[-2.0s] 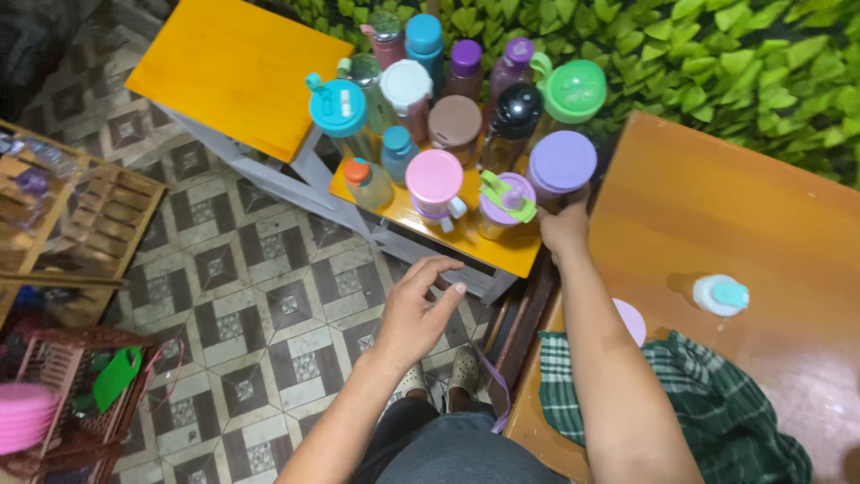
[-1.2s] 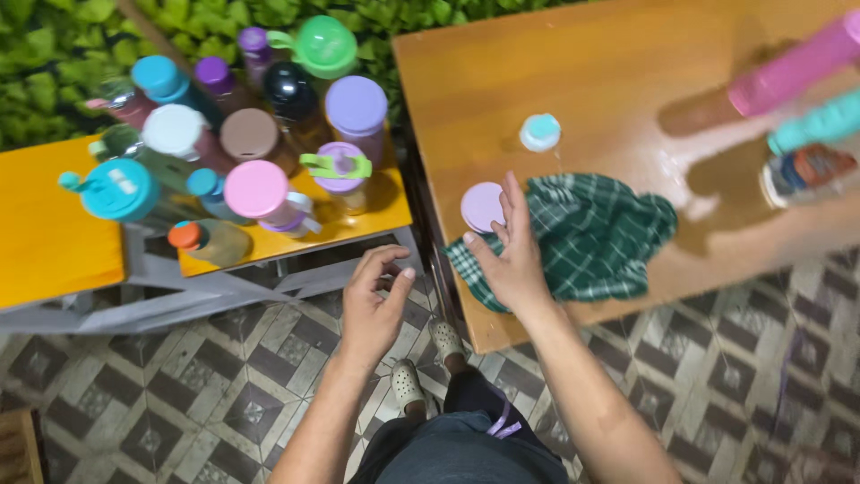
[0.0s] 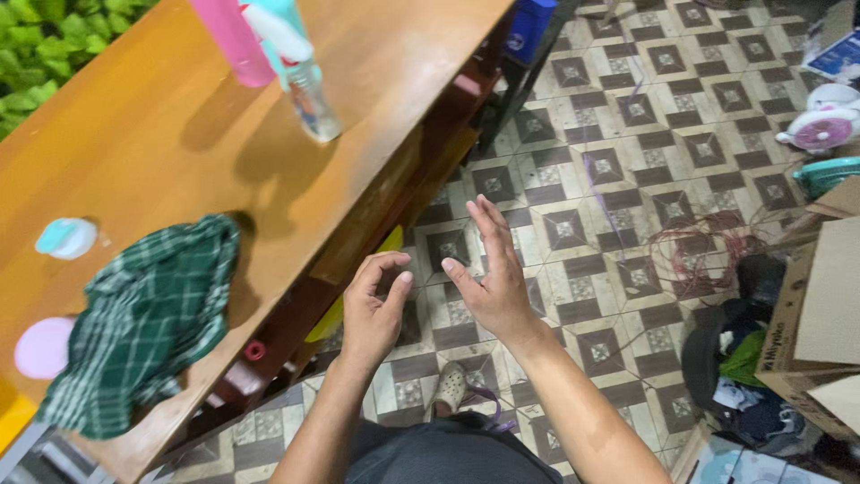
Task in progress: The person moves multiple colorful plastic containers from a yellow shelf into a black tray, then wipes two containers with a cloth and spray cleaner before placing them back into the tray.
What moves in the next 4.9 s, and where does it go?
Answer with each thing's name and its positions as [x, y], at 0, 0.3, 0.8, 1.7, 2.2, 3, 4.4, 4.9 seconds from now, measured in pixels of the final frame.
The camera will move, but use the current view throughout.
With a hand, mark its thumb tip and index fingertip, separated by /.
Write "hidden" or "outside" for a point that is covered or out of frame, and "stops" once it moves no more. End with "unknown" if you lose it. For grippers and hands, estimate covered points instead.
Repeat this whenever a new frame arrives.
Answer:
black plastic tray with blue front: [532, 24] [532, 24] [532, 24] [532, 24] [532, 24] outside [532, 42] [448, 180]
left hand: [407, 276]/[407, 262] [495, 211]/[493, 198] [593, 87]/[591, 78] [637, 5]/outside [607, 24]/[574, 19] [558, 53]/[529, 52] [534, 171]/[508, 176] [486, 283]/[451, 295]
right hand: [447, 262]/[471, 204] [537, 201]/[558, 151] [645, 74]/[664, 25] outside outside outside/[632, 15] [617, 69]/[590, 69] [551, 83]/[545, 72]

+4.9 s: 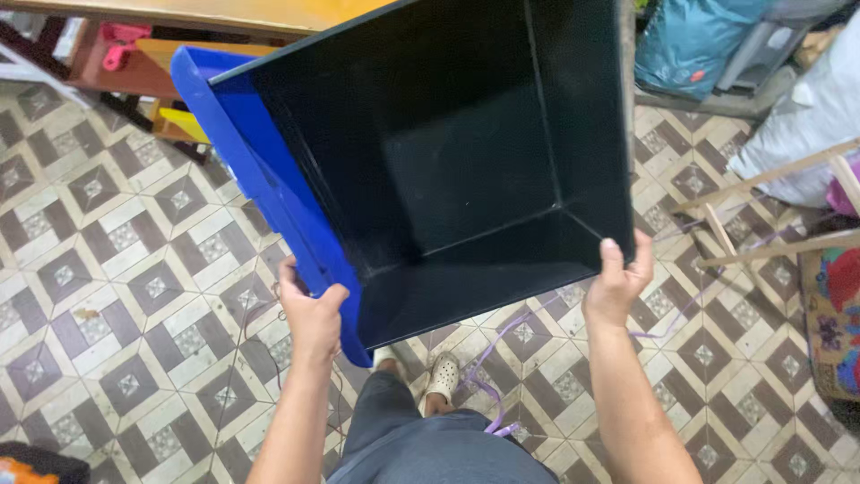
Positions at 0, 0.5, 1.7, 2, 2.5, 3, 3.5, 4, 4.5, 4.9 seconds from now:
black plastic tray with blue front: [423, 175] [282, 209] outside outside outside outside outside outside outside outside
left hand: [343, 285]/[310, 253] [245, 325]/[208, 301] outside outside outside outside outside outside outside outside
right hand: [607, 242]/[616, 230] [494, 233]/[503, 223] [225, 169]/[228, 146] [136, 134]/[132, 89] outside outside outside outside outside outside

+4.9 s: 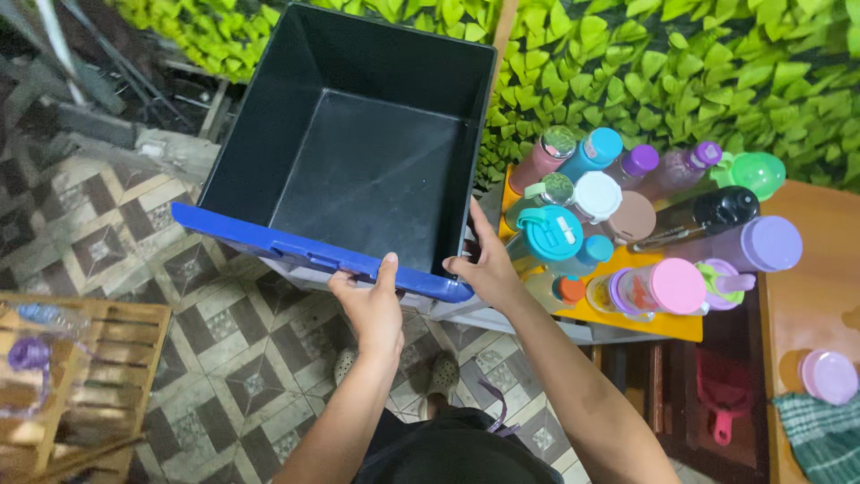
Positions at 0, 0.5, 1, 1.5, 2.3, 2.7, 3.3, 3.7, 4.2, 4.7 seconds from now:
black plastic tray with blue front: [352, 161] [342, 155] [347, 143] [343, 137] stops
large tumbler with teal flip lid: [542, 239] [542, 239] [542, 239] [542, 239] [528, 248] [530, 253] [397, 143] [324, 108] [303, 66] [300, 63]
left hand: [390, 255]/[355, 261] [276, 218]/[263, 196] [239, 156]/[224, 124] [403, 207]/[408, 181] [461, 244]/[469, 222] [460, 263]/[469, 206] [376, 185]/[355, 90] [321, 119]/[307, 43] [309, 76]/[294, 22] [309, 70]/[293, 27]
right hand: [448, 266]/[468, 193] [431, 236]/[451, 206] [383, 241]/[366, 210] [500, 251]/[524, 221] [514, 261]/[542, 233] [516, 269]/[564, 221] [351, 167]/[397, 120] [309, 154]/[353, 84] [283, 186]/[309, 144] [292, 190]/[309, 149]

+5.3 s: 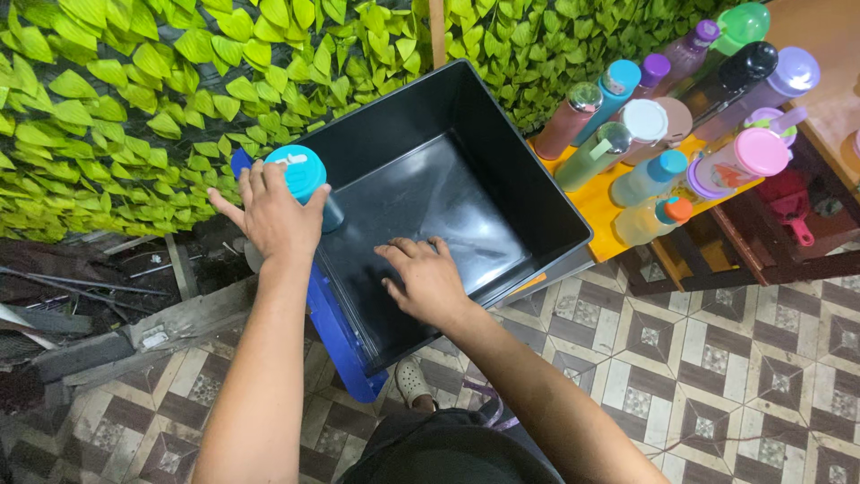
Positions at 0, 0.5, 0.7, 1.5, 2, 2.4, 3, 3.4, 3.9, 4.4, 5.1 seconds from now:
large tumbler with teal flip lid: [304, 186] [322, 179] [334, 179] [317, 184] [332, 188] stops
small frosted bottle with orange cap: [649, 221] [649, 221] [649, 221] [649, 221] [649, 221] [645, 210] [470, 214] [369, 251] [351, 244] [360, 233] [360, 233]
left hand: [325, 192]/[279, 164] [339, 192]/[297, 162] [342, 198]/[317, 160] [349, 213]/[317, 148] [552, 213]/[540, 174] [621, 217]/[616, 188] [430, 251]/[404, 228] [375, 286]/[329, 257] [366, 285]/[331, 257] [493, 227]/[479, 199] [568, 197]/[561, 166]
right hand: [387, 283]/[380, 248] [389, 285]/[379, 250] [388, 289]/[378, 252] [405, 270]/[397, 232] [638, 207]/[672, 177] [637, 226]/[664, 189] [485, 233]/[493, 182] [388, 252]/[367, 226] [367, 248]/[333, 219] [564, 177]/[575, 151] [611, 169]/[640, 121]

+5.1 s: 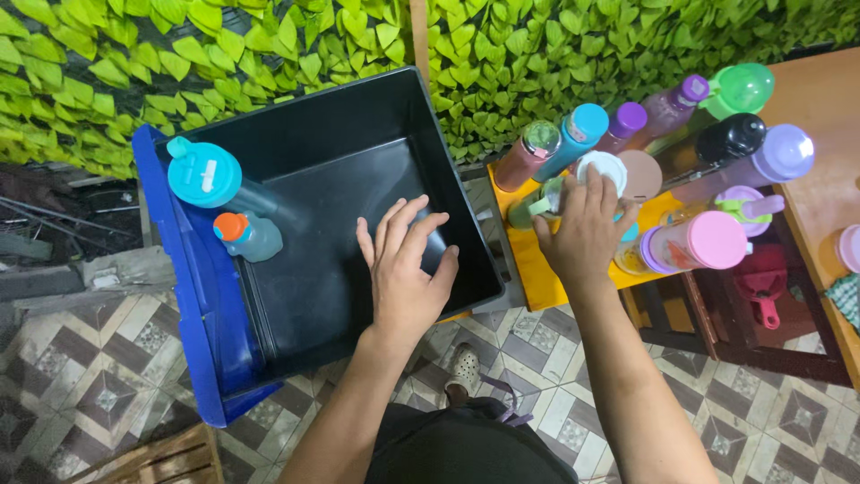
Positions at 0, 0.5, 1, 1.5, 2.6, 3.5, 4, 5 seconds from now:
green bottle with steel cap: [535, 207] [533, 206] [535, 203] [533, 212] [251, 290] stops
pink tumbler with white lid: [597, 175] [597, 175] [597, 175] [597, 175] [597, 175] [597, 175] [568, 180] [308, 192]
left hand: [452, 253]/[444, 219] [431, 254]/[421, 224] [428, 257]/[421, 229] [434, 258]/[428, 229] [234, 292]/[207, 261] [341, 273]/[330, 246] [443, 250]/[440, 226] [249, 268]/[214, 232]
right hand: [537, 220]/[571, 176] [535, 225]/[559, 184] [544, 221]/[565, 176] [541, 229]/[554, 184] [284, 298]/[248, 261] [494, 219]/[508, 193] [552, 208]/[583, 163] [316, 215]/[308, 165]

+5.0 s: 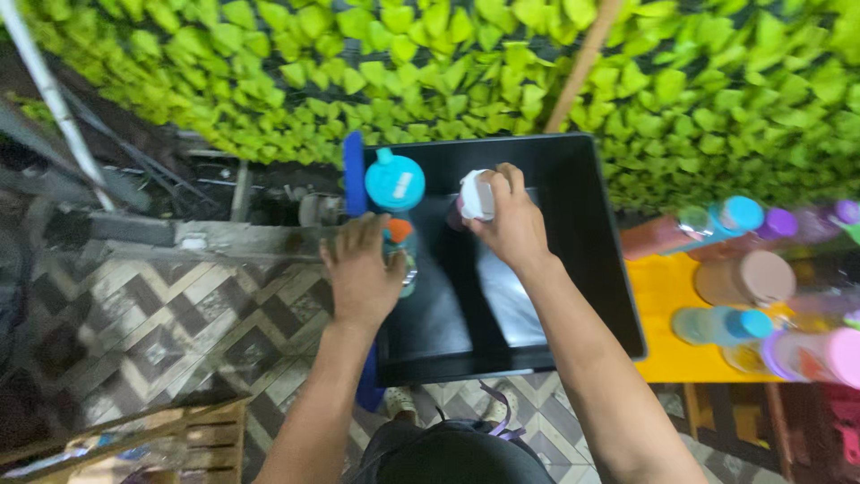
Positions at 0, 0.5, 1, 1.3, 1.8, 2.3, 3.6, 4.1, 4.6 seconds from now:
pink tumbler with white lid: [473, 200] [456, 189] [455, 187] [449, 186] stops
pink bottle with steel cap: [665, 233] [665, 233] [665, 233] [665, 233] [665, 233] [674, 243] [429, 227] [445, 221] [445, 221]
tall blue bottle with blue cap: [726, 219] [726, 219] [726, 219] [726, 219] [726, 219] [726, 219] [726, 219] [726, 219] [706, 227]
left hand: [402, 254]/[385, 215] [397, 275]/[389, 236] [405, 273]/[396, 234] [420, 272]/[413, 234] [566, 276]/[571, 243] [585, 269]/[590, 241] [415, 274]/[401, 234] [565, 285]/[564, 252] [633, 291]/[633, 254]
right hand: [468, 223]/[483, 177] [451, 209]/[465, 181] [456, 210]/[466, 177] [456, 219]/[469, 166] [665, 229]/[713, 188] [666, 251]/[697, 220] [443, 250]/[429, 205] [677, 226]/[739, 182] [688, 239]/[722, 204]

